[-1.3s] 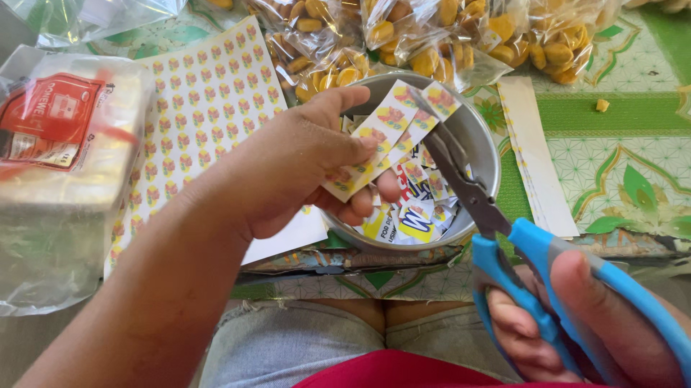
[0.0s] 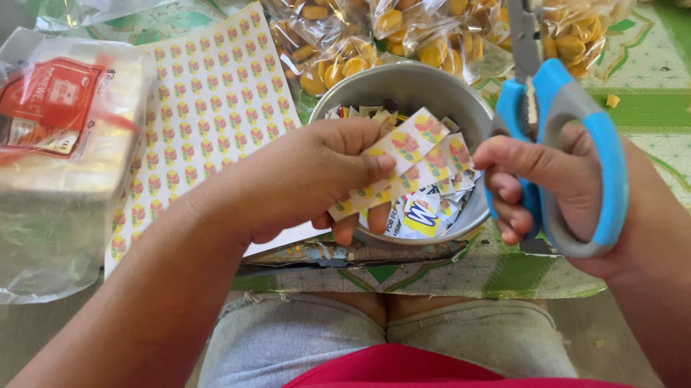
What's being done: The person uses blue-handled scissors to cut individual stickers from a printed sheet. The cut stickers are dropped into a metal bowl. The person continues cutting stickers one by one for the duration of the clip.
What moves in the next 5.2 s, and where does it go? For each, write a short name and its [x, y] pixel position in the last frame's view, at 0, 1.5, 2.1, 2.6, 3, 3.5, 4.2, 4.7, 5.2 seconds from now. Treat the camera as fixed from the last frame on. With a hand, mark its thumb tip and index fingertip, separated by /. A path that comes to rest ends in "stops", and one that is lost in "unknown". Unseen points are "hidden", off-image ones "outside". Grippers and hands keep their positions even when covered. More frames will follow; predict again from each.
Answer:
blue-handled scissors: [537, 108] [519, 249] [584, 154] [549, 133] [551, 109] [567, 101] [545, 97] [556, 86] [635, 69]
bunch of printed sticker strips: [402, 164] [382, 147] [407, 142] [397, 119] [438, 165] [415, 144] [430, 162] [447, 161] [408, 126]
left hand: [394, 158]/[403, 178] [367, 142]/[372, 167] [395, 142]/[385, 158] [382, 116]/[387, 146] [421, 163]/[422, 182] [396, 135]/[407, 146] [425, 161]/[436, 171] [441, 172]/[441, 189] [400, 127]/[411, 146]
right hand: [500, 150]/[496, 162] [560, 257]/[549, 332] [550, 210]/[524, 215] [544, 162]/[493, 188] [503, 162]/[503, 163] [509, 156]/[510, 156] [489, 159]/[486, 151] [487, 135]/[487, 120] [548, 133]/[549, 131]

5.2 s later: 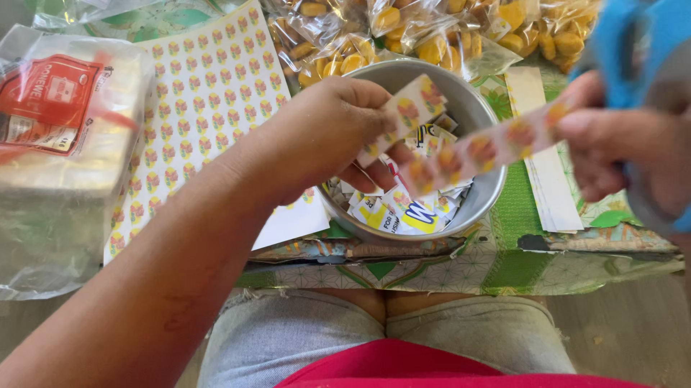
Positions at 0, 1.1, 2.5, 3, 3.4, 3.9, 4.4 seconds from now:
blue-handled scissors: [639, 59] [534, 94] [527, 87] [523, 84] [581, 64] [593, 158] [524, 214]
bunch of printed sticker strips: [408, 119] [442, 170] [421, 178] [422, 179] [442, 138] [394, 99] [398, 120]
left hand: [400, 120]/[411, 139] [446, 154]/[478, 165] [447, 98]/[468, 155] [458, 125]/[461, 169] [418, 148]/[416, 159] [356, 102]/[355, 115] [366, 117]/[365, 134]
right hand: [550, 125]/[550, 123] [477, 143]/[484, 131] [476, 125]/[479, 102] [468, 135]/[478, 114] [508, 114]/[512, 95] [585, 204]/[554, 244] [552, 225]/[515, 297]

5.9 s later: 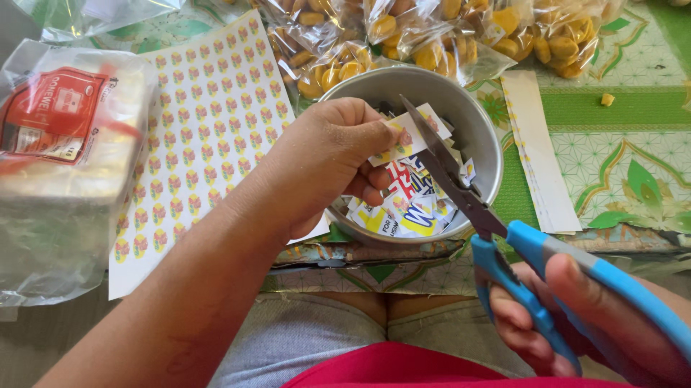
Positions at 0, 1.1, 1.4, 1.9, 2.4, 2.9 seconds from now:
blue-handled scissors: [507, 239] [523, 230] [528, 245] [507, 234] [519, 220] [511, 185]
bunch of printed sticker strips: [402, 137] [391, 139] [386, 131] [410, 125] hidden hidden
left hand: [397, 126]/[393, 146] [379, 134]/[382, 142] [378, 117]/[373, 106] [404, 108]/[369, 75] [403, 120]/[388, 114] [268, 257]/[281, 182]
right hand: [567, 265]/[531, 328] [570, 249]/[556, 316] [589, 264]/[560, 323] [568, 250]/[535, 316] [560, 239]/[544, 294] [530, 218]/[508, 250]

